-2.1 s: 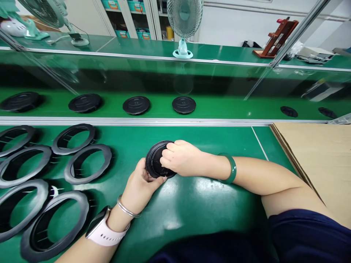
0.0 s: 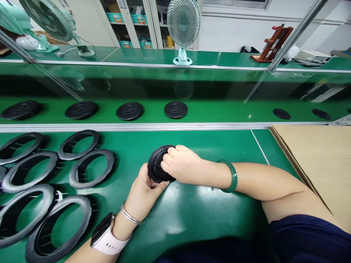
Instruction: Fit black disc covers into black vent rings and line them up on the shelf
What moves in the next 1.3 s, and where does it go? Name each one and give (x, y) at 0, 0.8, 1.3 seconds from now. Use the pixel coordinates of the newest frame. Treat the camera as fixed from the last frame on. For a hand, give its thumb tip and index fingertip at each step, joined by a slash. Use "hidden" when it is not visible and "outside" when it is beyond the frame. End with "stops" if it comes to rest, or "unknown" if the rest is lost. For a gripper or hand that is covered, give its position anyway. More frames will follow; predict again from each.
left hand: (169, 180)/(159, 166) (153, 166)/(147, 158) (158, 168)/(153, 164)
right hand: (169, 166)/(170, 168) (162, 155)/(171, 156) (162, 154)/(173, 156)

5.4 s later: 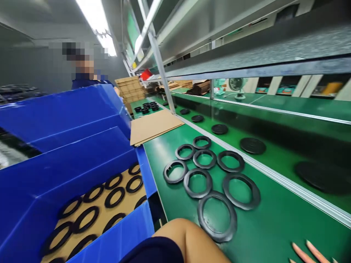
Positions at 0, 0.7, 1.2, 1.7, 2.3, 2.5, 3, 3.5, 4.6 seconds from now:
black vent ring: (241, 191) (241, 191) (241, 191) (241, 191) (241, 191) (287, 245) outside outside outside
black vent ring: (217, 216) (217, 216) (217, 216) (217, 216) (217, 216) outside outside stops
black vent ring: (230, 161) (230, 161) (230, 161) (230, 161) (230, 161) (271, 191) (290, 202) stops
black vent ring: (205, 159) (205, 159) (205, 159) (205, 159) (212, 160) (234, 174) (244, 177) stops
black vent ring: (197, 183) (197, 183) (197, 183) (197, 183) (204, 189) (224, 203) (237, 213) stops
black vent ring: (202, 142) (202, 142) (202, 142) (202, 142) (202, 142) (202, 142) (202, 141) hidden (234, 153)
black vent ring: (185, 152) (185, 152) (185, 152) (185, 152) (185, 152) (185, 152) (182, 149) hidden (212, 159)
black vent ring: (175, 172) (175, 172) (175, 172) (175, 172) (175, 172) (175, 172) (180, 170) hidden (217, 189)

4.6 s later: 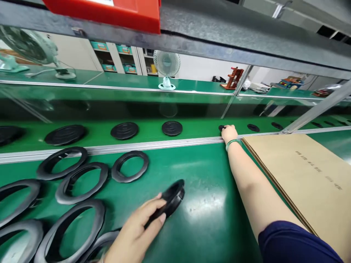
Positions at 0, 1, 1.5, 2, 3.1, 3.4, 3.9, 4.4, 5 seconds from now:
black vent ring: (169, 202) (164, 195) hidden hidden (163, 193) stops
black disc cover: (222, 129) (187, 160) (165, 192) stops
left hand: (165, 214)/(170, 204) (162, 214)/(158, 205) unknown
right hand: (224, 129)/(223, 128) (189, 157)/(190, 161) (166, 196)/(167, 194) (166, 196)/(167, 194) (168, 198)/(171, 199) (165, 198)/(168, 198) (171, 195)/(170, 200) (170, 195)/(169, 199) (170, 195)/(170, 197)

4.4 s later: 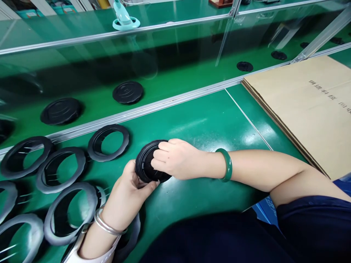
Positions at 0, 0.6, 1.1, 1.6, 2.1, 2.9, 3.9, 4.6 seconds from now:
black vent ring: (154, 162) (156, 162) (151, 162) (155, 164) (150, 165) (162, 127) (148, 72) (141, 79)
black disc cover: (154, 164) (156, 164) (151, 164) (156, 166) (150, 166) (161, 124) (147, 69) (141, 78)
black vent ring: (126, 237) (126, 237) (126, 237) (126, 237) (126, 237) (149, 209) (164, 169) (161, 163)
black disc cover: (245, 66) (245, 66) (245, 66) (245, 66) (245, 66) (245, 66) (245, 66) (219, 67)
left hand: (161, 179)/(148, 164) (164, 180)/(149, 165) (154, 172)/(142, 158) (153, 166)/(146, 161) (148, 163)/(141, 156) (154, 224)/(155, 217) (163, 184)/(165, 175) (166, 180)/(160, 176)
right hand: (159, 163)/(160, 166) (160, 163)/(161, 164) (154, 149)/(167, 147) (154, 152)/(169, 147) (152, 167)/(155, 150) (169, 111)/(168, 115) (160, 93)/(156, 84) (218, 72)/(218, 71)

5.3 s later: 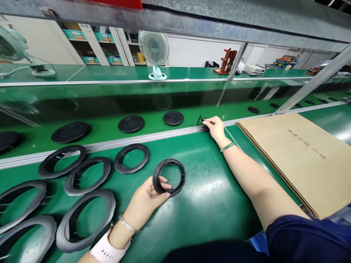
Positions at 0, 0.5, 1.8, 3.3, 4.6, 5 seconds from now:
black disc cover: (201, 121) (170, 176) (172, 174) (172, 175) (172, 180) (172, 180)
left hand: (171, 193)/(166, 182) (173, 192)/(161, 176) (174, 191)/(162, 179) (176, 189)/(163, 177) (168, 183)/(161, 173) (167, 181)/(162, 173)
right hand: (204, 121)/(204, 121) (170, 177)/(169, 175) (172, 178)/(174, 178) (170, 177)/(171, 175) (171, 167)/(174, 167) (167, 186)/(170, 169)

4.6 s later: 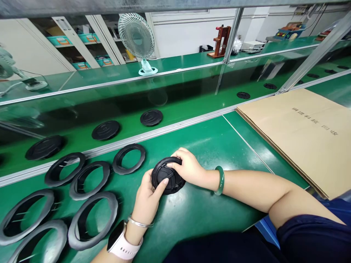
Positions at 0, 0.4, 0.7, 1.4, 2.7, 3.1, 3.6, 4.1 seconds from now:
black vent ring: (168, 175) (169, 176) (170, 176) (191, 114) (182, 109) stops
black disc cover: (168, 177) (169, 177) (170, 176) (191, 113) (182, 109) stops
black vent ring: (129, 159) (129, 159) (129, 159) (188, 188) hidden (164, 172) stops
black disc cover: (243, 95) (243, 95) (243, 95) (243, 95) (221, 100) (171, 158) (161, 173) (163, 169)
left hand: (166, 179)/(160, 170) (166, 178)/(161, 170) (159, 175)/(155, 166) (175, 200)/(183, 199) unknown
right hand: (168, 164)/(172, 163) (166, 183)/(167, 166) (166, 180)/(169, 164) (196, 114)/(195, 108) (223, 97)/(224, 97) (181, 153)/(177, 154) (166, 175)/(166, 174) (168, 172)/(172, 176)

